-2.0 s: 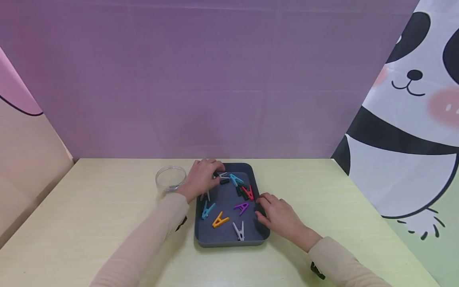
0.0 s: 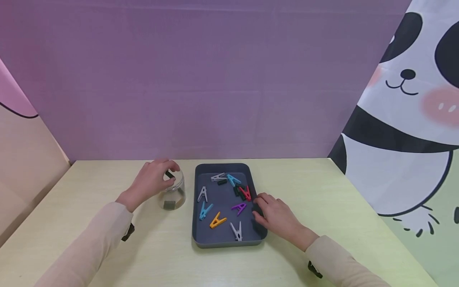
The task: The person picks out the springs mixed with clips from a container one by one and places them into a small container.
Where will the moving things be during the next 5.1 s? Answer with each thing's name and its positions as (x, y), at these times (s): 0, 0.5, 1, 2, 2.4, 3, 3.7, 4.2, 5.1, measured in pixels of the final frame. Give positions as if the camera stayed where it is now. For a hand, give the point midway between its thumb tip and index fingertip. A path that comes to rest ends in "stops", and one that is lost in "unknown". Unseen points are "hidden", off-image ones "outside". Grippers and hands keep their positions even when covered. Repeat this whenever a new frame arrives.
small black spring: (169, 175) (169, 176) (175, 195) hidden hidden hidden hidden hidden hidden
left hand: (188, 174) (187, 175) (187, 175) (208, 173) (219, 179) (228, 183) stops

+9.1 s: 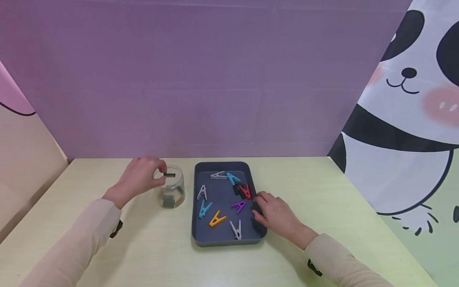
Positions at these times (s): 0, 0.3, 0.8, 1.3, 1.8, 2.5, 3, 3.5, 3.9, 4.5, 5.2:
small black spring: (169, 175) (168, 177) (167, 185) hidden hidden hidden hidden hidden hidden hidden hidden
left hand: (175, 175) (176, 176) (177, 176) (181, 173) (190, 170) (209, 175) (225, 182) (235, 185) (240, 185) (242, 186) (244, 187)

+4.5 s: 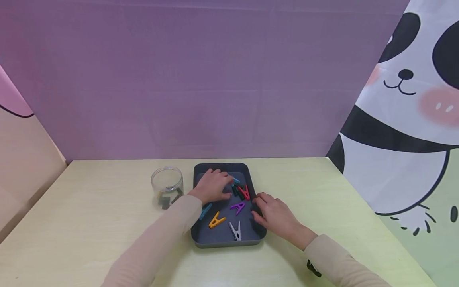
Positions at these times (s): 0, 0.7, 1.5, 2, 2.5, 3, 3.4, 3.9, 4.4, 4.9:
small black spring: (235, 191) (235, 191) (235, 192) (235, 192) (234, 194) (231, 194) (228, 193) (221, 189) (210, 181) (188, 173)
left hand: (241, 187) (243, 188) (245, 190) (244, 191) (241, 194) (240, 194) (238, 192) (231, 188) (220, 181) (198, 174)

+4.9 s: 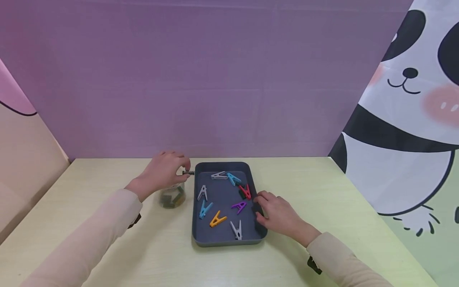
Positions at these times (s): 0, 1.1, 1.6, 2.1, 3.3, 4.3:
small black spring: (189, 172) (172, 178) hidden hidden hidden hidden
left hand: (199, 173) (182, 178) (182, 176) (188, 170) (227, 186) (246, 189)

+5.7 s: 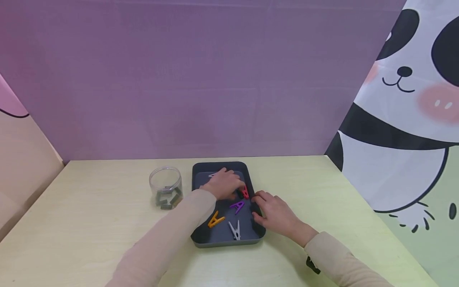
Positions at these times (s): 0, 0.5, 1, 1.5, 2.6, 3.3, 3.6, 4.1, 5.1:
small black spring: (240, 195) (240, 194) (238, 195) (235, 197) (227, 192) (207, 185) (198, 181) (181, 176) (169, 176)
left hand: (249, 192) (249, 192) (245, 195) (243, 196) (236, 191) (217, 185) (209, 183) (191, 177) (179, 177)

